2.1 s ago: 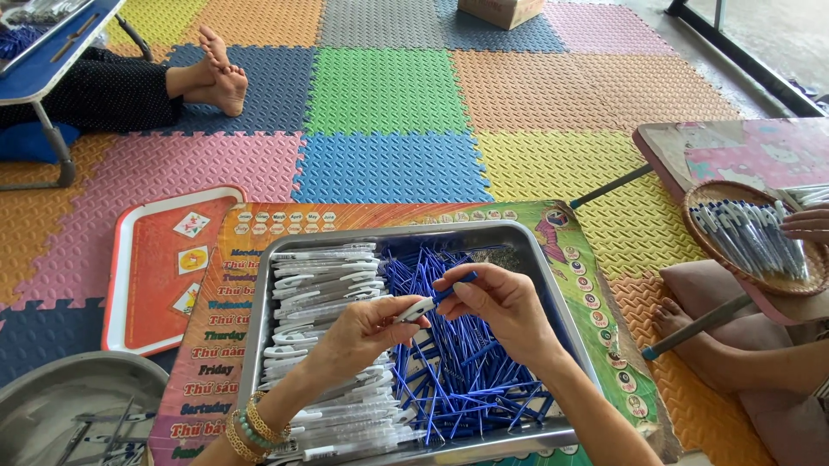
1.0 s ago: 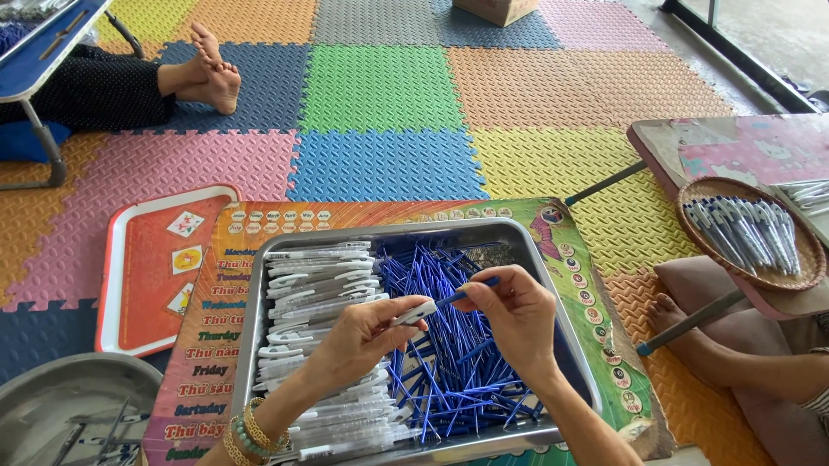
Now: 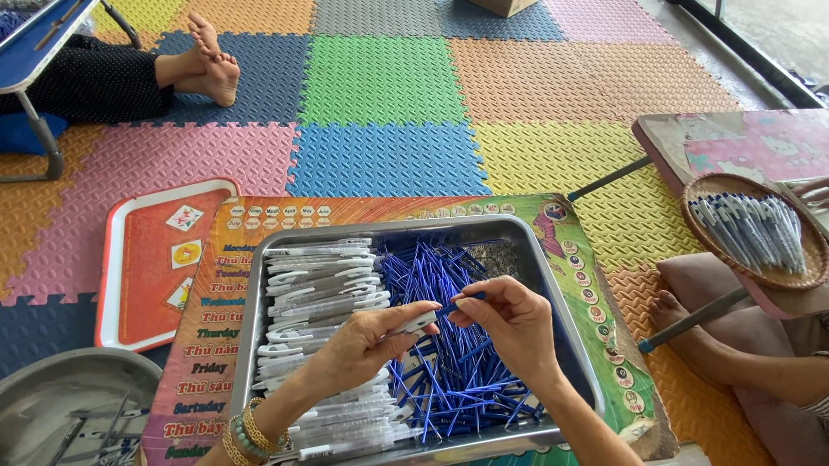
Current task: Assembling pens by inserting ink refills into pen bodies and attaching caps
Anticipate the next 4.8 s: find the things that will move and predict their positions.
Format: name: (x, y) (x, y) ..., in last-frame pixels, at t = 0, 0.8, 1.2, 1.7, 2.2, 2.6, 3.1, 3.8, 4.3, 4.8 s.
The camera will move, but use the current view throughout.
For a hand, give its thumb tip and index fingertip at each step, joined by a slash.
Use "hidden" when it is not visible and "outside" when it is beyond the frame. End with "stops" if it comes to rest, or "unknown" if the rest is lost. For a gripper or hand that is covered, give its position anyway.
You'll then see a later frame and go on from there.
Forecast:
white pen body: (411, 325) (412, 315) (302, 298) hidden hidden hidden hidden hidden hidden hidden
short blue pen cap: (460, 303) (439, 304) (325, 279) hidden hidden hidden hidden hidden hidden hidden
blue ink refill: hidden hidden hidden hidden hidden hidden (497, 241) (439, 314) (479, 291) (479, 289)
left hand: (415, 337)/(437, 304) (419, 332)/(430, 315) (306, 317)/(311, 289) unknown
right hand: (464, 304)/(463, 292) (444, 313)/(436, 296) (436, 327)/(437, 325) (437, 360)/(433, 358) (507, 280)/(490, 267) (510, 266)/(500, 247) (510, 245)/(509, 248) (432, 317)/(427, 311) (463, 295)/(473, 286) (457, 293)/(461, 289)

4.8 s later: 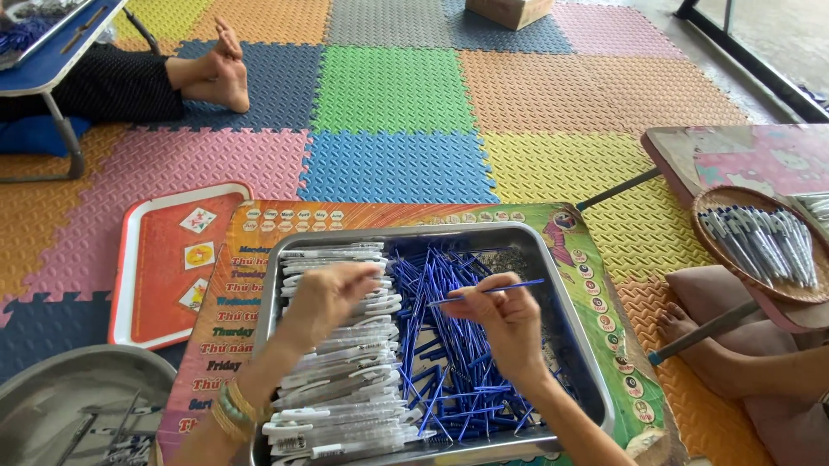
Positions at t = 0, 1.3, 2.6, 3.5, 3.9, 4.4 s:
blue ink refill: (490, 291) (474, 279) hidden hidden hidden hidden
white pen body: hidden (419, 301) (397, 278) (415, 294) (427, 297) (406, 284)
short blue pen cap: hidden hidden hidden (444, 305) (455, 305) (462, 293)
left hand: (374, 288)/(378, 270) (408, 312)/(419, 300) (401, 307)/(405, 287) (421, 320)/(427, 308) (437, 325)/(435, 316) (408, 302)/(421, 267)
right hand: (468, 295)/(473, 291) (443, 292)/(448, 282) (434, 388)/(435, 376) (452, 306)/(442, 297) (450, 311)/(442, 306) (446, 317)/(453, 279)

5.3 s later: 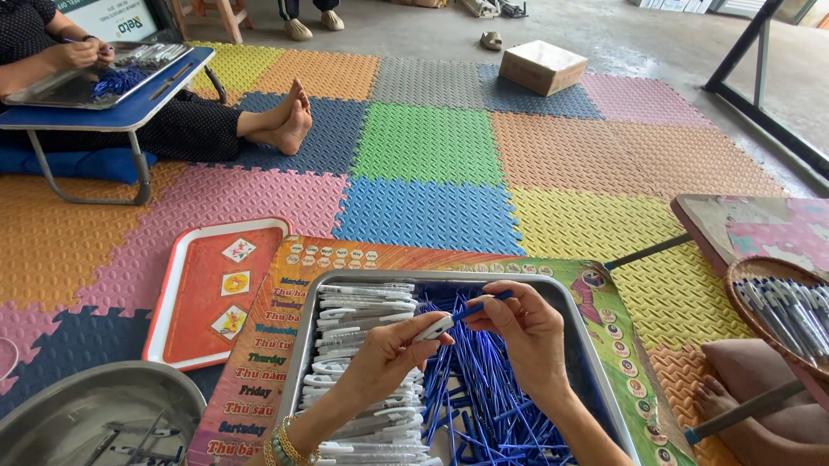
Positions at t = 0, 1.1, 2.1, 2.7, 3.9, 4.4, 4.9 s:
short blue pen cap: (482, 306) (465, 313) (466, 327) hidden (482, 326) (507, 310) (484, 325)
left hand: (434, 344)/(448, 312) (432, 347)/(448, 322) (436, 353)/(443, 329) (440, 352)/(450, 334) (446, 356)/(459, 339) (437, 355)/(449, 322) (439, 355)/(459, 328)
right hand: (488, 304)/(482, 290) (470, 317)/(468, 301) (464, 328)/(461, 321) (463, 332)/(457, 313) (485, 326)/(476, 316) (531, 303)/(523, 300) (499, 320)/(489, 303)

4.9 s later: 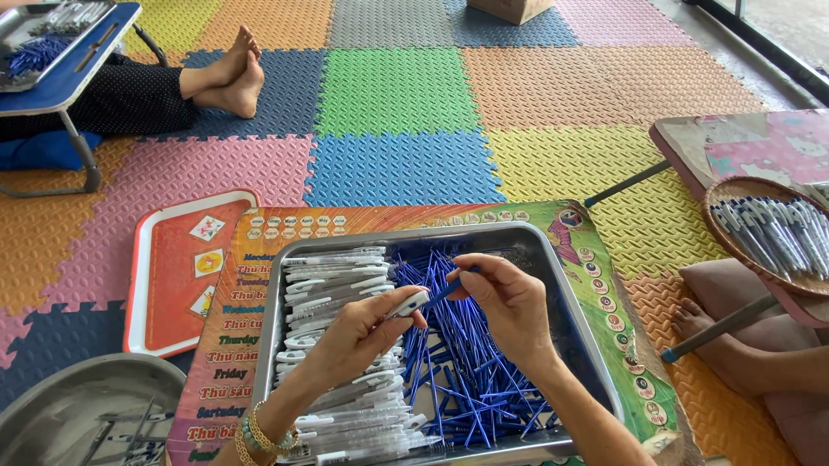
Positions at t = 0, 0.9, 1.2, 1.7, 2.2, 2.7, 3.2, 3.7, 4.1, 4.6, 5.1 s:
white pen body: (405, 307) (408, 310) (406, 307) (210, 305) hidden hidden hidden hidden hidden hidden hidden
blue ink refill: hidden hidden hidden hidden hidden hidden (518, 292) (521, 315) (518, 314) (511, 313) (484, 329)
left hand: (406, 323)/(426, 291) (411, 327)/(428, 296) (410, 322)/(424, 298) (211, 335)/(222, 302) (83, 395)/(64, 366) (308, 351)/(329, 346) (470, 369)/(466, 374) (454, 339)/(465, 330) (442, 336)/(458, 323) (428, 337)/(445, 322) (431, 356)/(437, 332)
right hand: (466, 279)/(455, 262) (445, 295)/(437, 277) (449, 296)/(446, 272) (446, 299)/(443, 291) (464, 328)/(469, 320) (486, 302)/(486, 294) (512, 303)/(509, 293) (533, 313)/(530, 312) (534, 313)/(534, 310) (525, 308)/(522, 305) (496, 326)/(491, 324)

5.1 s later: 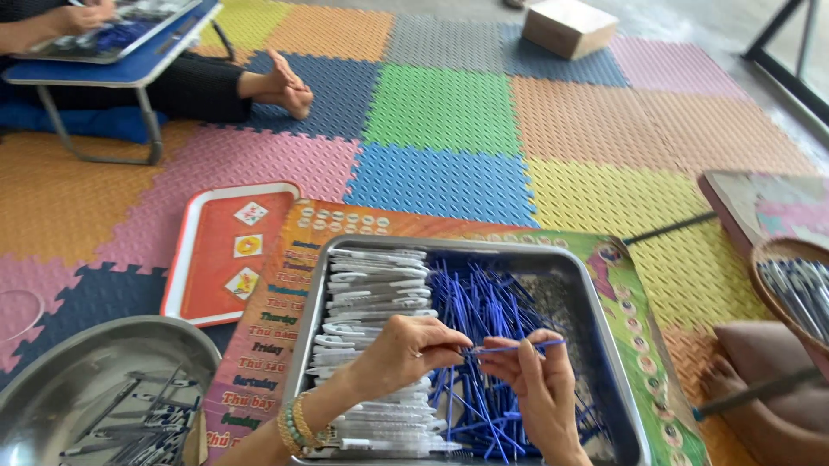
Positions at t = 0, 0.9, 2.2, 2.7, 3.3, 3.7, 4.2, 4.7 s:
blue ink refill: (516, 347) (526, 335) (507, 324) (513, 327) (496, 332) (548, 286) hidden hidden
white pen body: hidden hidden (386, 285) (406, 293) (419, 300) (488, 299) (451, 308) (441, 290)
left hand: (462, 364)/(471, 342) (326, 243)/(335, 250) (384, 283)/(373, 268) (393, 284)/(384, 274) (410, 291)/(407, 285) (470, 346)/(454, 312) (458, 332)/(462, 314) (441, 309)/(444, 287)
right hand: (528, 346)/(524, 344) (535, 332)/(529, 324) (510, 326)/(509, 323) (511, 328)/(514, 325) (470, 327)/(476, 323) (519, 288)/(528, 290) (484, 341)/(484, 337) (487, 335)/(488, 322)

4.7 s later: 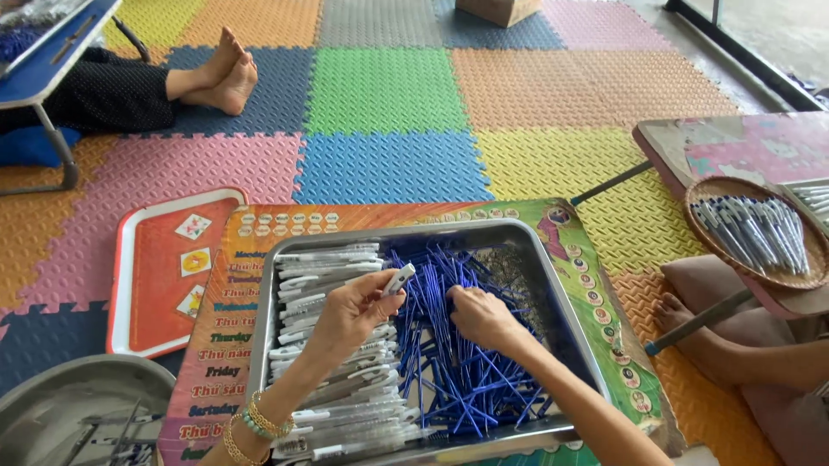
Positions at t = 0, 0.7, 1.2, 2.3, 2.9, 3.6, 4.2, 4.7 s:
white pen body: (398, 281) (402, 294) (411, 298) (411, 298) (104, 325) hidden hidden hidden
short blue pen cap: hidden hidden (470, 265) (446, 279) (102, 302) hidden hidden hidden
left hand: (400, 300)/(401, 277) (403, 308)/(408, 288) (409, 314)/(415, 290) (408, 316)/(415, 291) (178, 322)/(187, 298) (86, 381)/(67, 363) (349, 324)/(355, 298) (386, 302)/(391, 288)
right hand: (455, 315)/(455, 301) (446, 325)/(442, 305) (478, 263)/(473, 256) (446, 284)/(452, 259) (503, 270)/(502, 253) (493, 276)/(493, 269) (513, 285)/(515, 279) (454, 334)/(461, 325)

